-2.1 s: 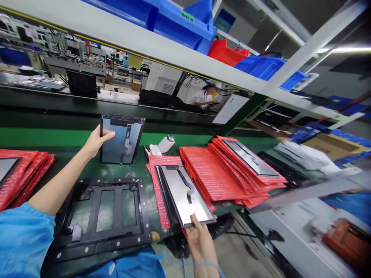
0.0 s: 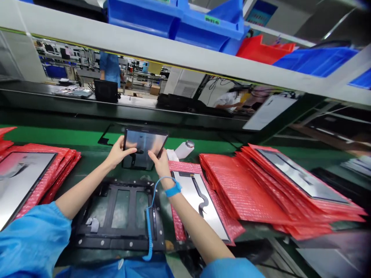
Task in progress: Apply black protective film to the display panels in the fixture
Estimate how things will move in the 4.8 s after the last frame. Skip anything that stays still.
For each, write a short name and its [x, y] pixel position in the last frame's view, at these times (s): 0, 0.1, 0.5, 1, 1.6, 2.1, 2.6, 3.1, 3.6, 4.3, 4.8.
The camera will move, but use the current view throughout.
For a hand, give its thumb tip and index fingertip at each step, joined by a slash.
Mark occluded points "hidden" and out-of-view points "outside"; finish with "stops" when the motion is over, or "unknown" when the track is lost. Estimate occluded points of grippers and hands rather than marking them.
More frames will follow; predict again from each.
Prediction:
stack of display panels: [144, 148] [142, 147] [136, 145] [136, 146] [136, 146] [137, 147] stops
left hand: [137, 150]/[132, 142] [137, 149]/[131, 140] [130, 146]/[126, 144] [128, 147]/[126, 146] stops
right hand: [147, 152]/[156, 143] [144, 154]/[157, 147] [136, 172]/[144, 156] [158, 149]/[156, 146] [158, 152]/[157, 154] [156, 150]/[154, 149] [158, 154]/[156, 154] [156, 151]/[154, 151] [155, 149]/[153, 148] [153, 151]/[152, 149] [153, 157]/[153, 158]

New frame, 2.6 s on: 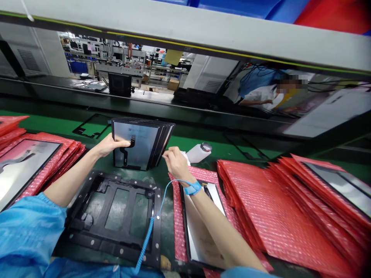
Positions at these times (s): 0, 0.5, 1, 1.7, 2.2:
right hand: [164, 153]/[162, 154] [162, 150]/[160, 150] [161, 148]/[159, 147] [158, 150]/[158, 147] [158, 157]/[158, 157]

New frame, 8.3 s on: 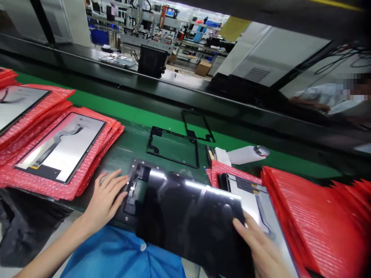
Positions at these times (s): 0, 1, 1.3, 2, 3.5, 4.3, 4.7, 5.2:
display panel with flex cable: hidden [167, 201] [167, 201] [165, 202] [160, 196] [161, 195] [162, 200] [165, 202]
left hand: [123, 194]/[131, 180] [134, 194]/[141, 177] [133, 192]/[140, 177] [130, 192]/[139, 177] [136, 189]/[140, 166] [133, 204]/[136, 176] stops

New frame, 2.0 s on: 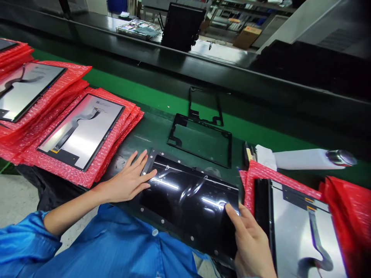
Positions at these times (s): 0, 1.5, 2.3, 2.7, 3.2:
display panel with flex cable: [188, 205] [180, 194] [182, 194] [183, 200] [187, 203]
left hand: [147, 186]/[158, 171] [154, 182]/[159, 159] [149, 198]/[154, 169] [151, 201]/[152, 169] [150, 199]/[151, 170]
right hand: [224, 202]/[225, 194] [238, 216]/[229, 191] [240, 217]/[239, 197] [204, 186]/[197, 168] [195, 177]/[189, 165]

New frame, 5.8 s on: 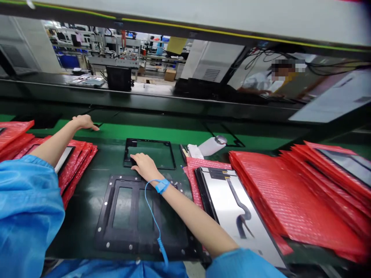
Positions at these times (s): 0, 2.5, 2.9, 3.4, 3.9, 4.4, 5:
display panel with flex cable: [238, 212] [177, 222] [151, 218] [148, 214] [149, 215] [150, 218] [143, 209]
black plastic bezel frame: [150, 154] [141, 202] hidden hidden hidden hidden hidden
black plastic bezel frame: [90, 124] [147, 155] stops
left hand: [103, 129]/[95, 125] [114, 238]/[118, 210] [114, 220]/[119, 193] [114, 219]/[119, 193] [110, 212]/[117, 190] [113, 227]/[119, 195] [112, 209]/[116, 191]
right hand: [132, 168]/[130, 157] [201, 210]/[204, 193] [173, 194]/[183, 180] [172, 194]/[182, 180] [170, 195]/[182, 181] [171, 198]/[183, 185] [185, 194]/[176, 184]

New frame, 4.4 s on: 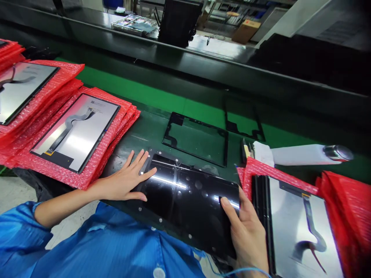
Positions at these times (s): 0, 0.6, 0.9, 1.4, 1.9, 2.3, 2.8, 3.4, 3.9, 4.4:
display panel with flex cable: [188, 205] [180, 193] [180, 193] [176, 191] [176, 193] [177, 190] [172, 190] [176, 191] [177, 191] [180, 192]
left hand: [146, 195]/[159, 170] [146, 178]/[152, 164] [157, 176]/[160, 151] [152, 173]/[157, 152] [151, 172]/[157, 152] [157, 178]/[158, 152] [134, 190]/[146, 169] [144, 177]/[153, 160] [151, 167]/[160, 151] [148, 190]/[149, 165]
right hand: [223, 196]/[238, 185] [240, 197]/[229, 182] [233, 200]/[219, 178] [227, 201]/[214, 181] [229, 199]/[221, 178] [219, 200]/[211, 180] [216, 244]/[231, 202] [225, 187]/[227, 176] [218, 182]/[226, 177] [198, 175]/[193, 162]

